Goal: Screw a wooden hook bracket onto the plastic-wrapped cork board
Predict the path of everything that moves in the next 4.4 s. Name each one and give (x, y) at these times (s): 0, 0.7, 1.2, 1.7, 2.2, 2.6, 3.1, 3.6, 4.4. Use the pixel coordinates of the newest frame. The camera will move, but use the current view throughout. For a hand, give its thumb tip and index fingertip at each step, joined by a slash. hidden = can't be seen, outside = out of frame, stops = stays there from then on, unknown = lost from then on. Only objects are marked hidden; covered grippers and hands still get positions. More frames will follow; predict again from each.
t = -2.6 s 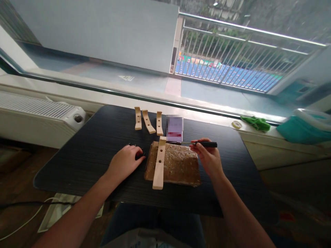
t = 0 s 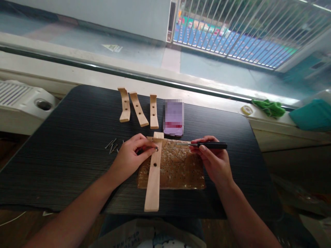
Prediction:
black-handled screwdriver: (203, 145) (203, 145) (204, 146) (177, 138) (162, 138) (158, 138) stops
right hand: (200, 146)/(203, 142) (199, 146)/(203, 142) (201, 147)/(202, 142) (172, 146)/(178, 121) (160, 146)/(157, 125) (156, 146)/(152, 127) (155, 145)/(150, 127) stops

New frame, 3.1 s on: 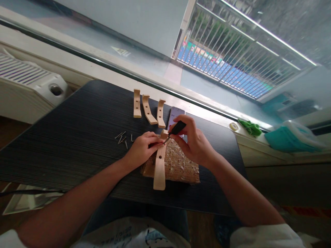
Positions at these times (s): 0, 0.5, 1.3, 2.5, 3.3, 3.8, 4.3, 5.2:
right hand: (172, 136)/(171, 121) (171, 135)/(171, 121) (170, 135)/(169, 122) (171, 136)/(170, 125) (183, 133)/(178, 132) (179, 134)/(176, 131) (175, 138)/(170, 137) (170, 135)/(177, 133)

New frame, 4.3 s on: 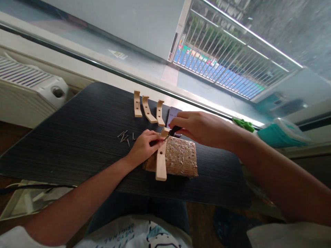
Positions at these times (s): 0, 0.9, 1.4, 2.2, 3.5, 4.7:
right hand: (176, 132)/(171, 131) (171, 130)/(177, 128) (177, 131)/(172, 127) (170, 128)/(173, 127) (175, 128)/(172, 126) (174, 129)/(171, 127)

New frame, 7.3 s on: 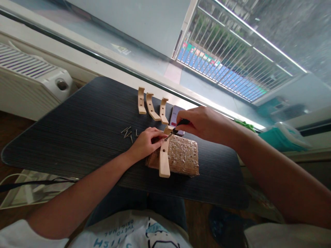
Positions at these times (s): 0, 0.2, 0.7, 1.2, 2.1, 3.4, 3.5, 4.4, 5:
black-handled screwdriver: (178, 127) (178, 127) (178, 127) (178, 127) (179, 126) (185, 123) stops
small metal screw: (166, 139) (166, 140) (166, 139) (165, 140) (166, 140) (172, 137) stops
right hand: (177, 128)/(178, 126) (176, 127)/(179, 126) (174, 126)/(180, 125) (171, 122)/(180, 126) (184, 123)/(175, 115) (188, 123)/(189, 117) (188, 123)/(189, 117) (183, 123)/(192, 117) (188, 126)/(192, 117)

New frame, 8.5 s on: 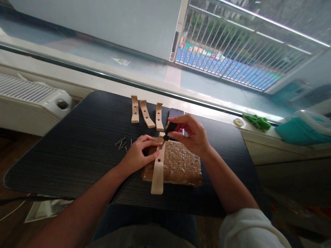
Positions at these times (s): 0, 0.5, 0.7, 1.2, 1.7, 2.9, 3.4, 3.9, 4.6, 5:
right hand: (168, 135)/(166, 121) (165, 136)/(167, 122) (165, 136)/(168, 122) (169, 133)/(169, 122) (171, 133)/(168, 124) (169, 136)/(172, 124) (167, 135)/(175, 123) (165, 136)/(177, 125) (173, 134)/(172, 124) (173, 133)/(167, 124)

